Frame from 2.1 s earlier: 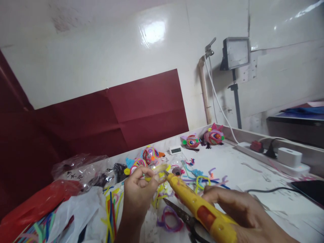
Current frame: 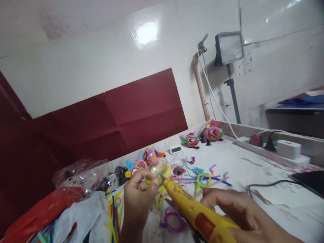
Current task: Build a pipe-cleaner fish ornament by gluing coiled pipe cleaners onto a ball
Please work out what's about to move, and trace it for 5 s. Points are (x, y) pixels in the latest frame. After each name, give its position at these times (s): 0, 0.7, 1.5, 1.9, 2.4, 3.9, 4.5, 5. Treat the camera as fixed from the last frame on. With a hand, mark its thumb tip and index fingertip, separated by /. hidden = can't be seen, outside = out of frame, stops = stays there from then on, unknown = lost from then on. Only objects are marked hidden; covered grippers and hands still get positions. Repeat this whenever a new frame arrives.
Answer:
yellow hot glue gun: (197, 215) (199, 212) (198, 212) (198, 212) (199, 208) (200, 191) outside outside
clear ball with coiled pipe cleaners: (158, 174) (157, 174) (158, 173) (157, 174) (157, 173) (155, 171) (152, 167) (157, 170)
left hand: (158, 179)/(152, 182) (155, 179)/(149, 183) (157, 178)/(151, 183) (156, 179)/(149, 183) (154, 178)/(149, 182) (147, 175)/(143, 179) (144, 174)/(141, 177) (152, 173)/(148, 176)
right hand: (215, 232)/(202, 223) (218, 233)/(202, 220) (215, 232)/(204, 221) (213, 227)/(202, 218) (215, 229)/(207, 220) (206, 208)/(200, 193) (216, 232)/(209, 223) (194, 188)/(197, 193)

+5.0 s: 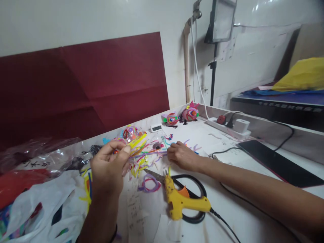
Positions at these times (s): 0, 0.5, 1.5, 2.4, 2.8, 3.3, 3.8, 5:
clear ball with coiled pipe cleaners: (136, 143) (137, 149) (143, 152) (144, 150) (144, 150) (144, 150) (146, 149) (149, 148)
pink pipe cleaner: hidden (158, 153) (151, 147) (150, 149) (148, 150) (151, 148) (150, 147) (150, 144)
left hand: (129, 146)/(125, 150) (133, 148)/(129, 152) (143, 152)/(140, 155) (148, 151)/(143, 156) (147, 153)/(141, 158) (146, 153)/(137, 158) (143, 152)/(135, 157) (139, 150)/(133, 157)
right hand: (169, 159)/(171, 162) (166, 158)/(168, 162) (156, 145)/(155, 150) (155, 146)/(156, 153) (154, 148)/(155, 155) (156, 146)/(158, 147) (156, 141)/(159, 143) (157, 142)/(159, 137)

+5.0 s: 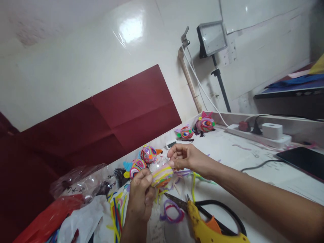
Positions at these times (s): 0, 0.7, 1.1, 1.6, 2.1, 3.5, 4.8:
clear ball with coiled pipe cleaners: (161, 172) (162, 176) (164, 175) (164, 177) (165, 179) (167, 175) (166, 177)
left hand: (153, 174)/(149, 181) (153, 172)/(151, 179) (154, 171)/(157, 175) (155, 172)/(156, 175) (156, 174)/(153, 181) (154, 170)/(159, 171) (166, 176)/(161, 168)
right hand: (167, 166)/(170, 159) (167, 167)/(167, 165) (169, 169)/(172, 168) (168, 170)/(173, 170) (171, 171)/(173, 170) (173, 172)/(177, 169) (170, 176)/(166, 170)

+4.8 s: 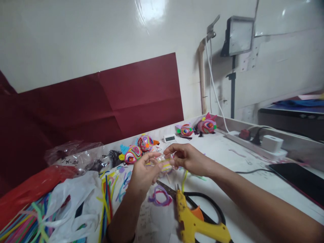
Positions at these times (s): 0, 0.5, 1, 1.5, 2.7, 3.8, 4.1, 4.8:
yellow hot glue gun: (191, 221) (191, 221) (191, 221) (191, 221) (186, 217) (187, 214) (188, 193) (181, 183)
clear ball with coiled pipe cleaners: (164, 163) (165, 163) (165, 164) (165, 164) (148, 152) (150, 153) (156, 157) (162, 158)
pink pipe cleaner: (165, 159) (166, 158) (163, 156) (161, 156) (151, 135) (156, 134) (161, 138) (165, 143)
left hand: (164, 162)/(159, 155) (166, 162)/(160, 156) (167, 164)/(161, 161) (167, 164)/(161, 166) (141, 152)/(135, 157) (147, 153)/(140, 156) (150, 154)/(144, 159) (153, 156)/(148, 161)
right hand: (168, 163)/(165, 157) (171, 162)/(167, 155) (172, 164)/(166, 158) (172, 163)/(167, 156) (204, 236)/(189, 216) (202, 232)/(192, 218) (187, 208)/(186, 197) (181, 200)/(183, 191)

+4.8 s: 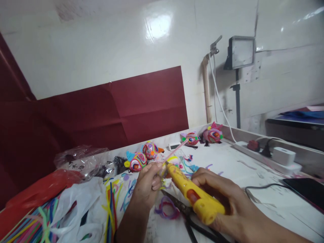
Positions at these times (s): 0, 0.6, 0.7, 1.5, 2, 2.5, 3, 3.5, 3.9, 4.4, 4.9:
yellow hot glue gun: (192, 192) (193, 194) (193, 193) (196, 190) (198, 188) (202, 182) (202, 184) (205, 180) (207, 181) (207, 177) (208, 176)
pink pipe cleaner: (174, 151) (176, 150) (175, 150) (177, 151) (178, 152) (178, 152) (179, 153) (178, 153) (179, 154) stops
left hand: (163, 163)/(157, 169) (164, 163)/(157, 170) (164, 164)/(157, 170) (166, 164)/(158, 170) (165, 165)/(158, 170) (165, 164)/(158, 171) (167, 165)/(159, 170) stops
right hand: (194, 210)/(195, 201) (196, 212)/(199, 205) (197, 211)/(200, 206) (198, 210)/(203, 203) (201, 210)/(205, 201) (204, 205)/(209, 195) (204, 212)/(210, 196) (208, 206)/(211, 193) (211, 208)/(214, 195) (215, 202)/(216, 195) (214, 195)/(216, 198)

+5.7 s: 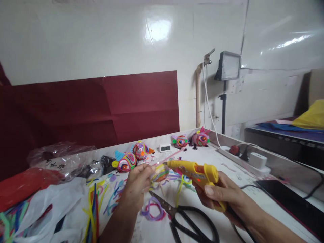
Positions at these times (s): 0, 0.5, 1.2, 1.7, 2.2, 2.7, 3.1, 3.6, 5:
yellow hot glue gun: (196, 174) (197, 174) (198, 171) (198, 172) (199, 175) (199, 174) (200, 173) (191, 165) (180, 158)
clear ball with coiled pipe cleaners: (159, 172) (160, 172) (159, 171) (160, 171) (161, 172) (160, 171) (160, 171) (155, 168) (146, 167)
pink pipe cleaner: (170, 157) (171, 157) (171, 156) (172, 156) (173, 157) (173, 157) (172, 157) (166, 153) (159, 153)
left hand: (157, 167)/(149, 175) (157, 166)/(150, 174) (156, 166)/(148, 171) (157, 167)/(149, 171) (158, 166)/(150, 174) (157, 167)/(149, 172) (158, 166)/(149, 172) (149, 163)/(140, 170) (142, 163)/(135, 169)
right hand: (203, 189)/(203, 193) (204, 191)/(205, 194) (206, 189)/(204, 191) (207, 191)/(206, 192) (208, 196)/(207, 197) (208, 193)/(208, 195) (208, 193)/(208, 194) (199, 180)/(195, 182) (188, 169)/(186, 171)

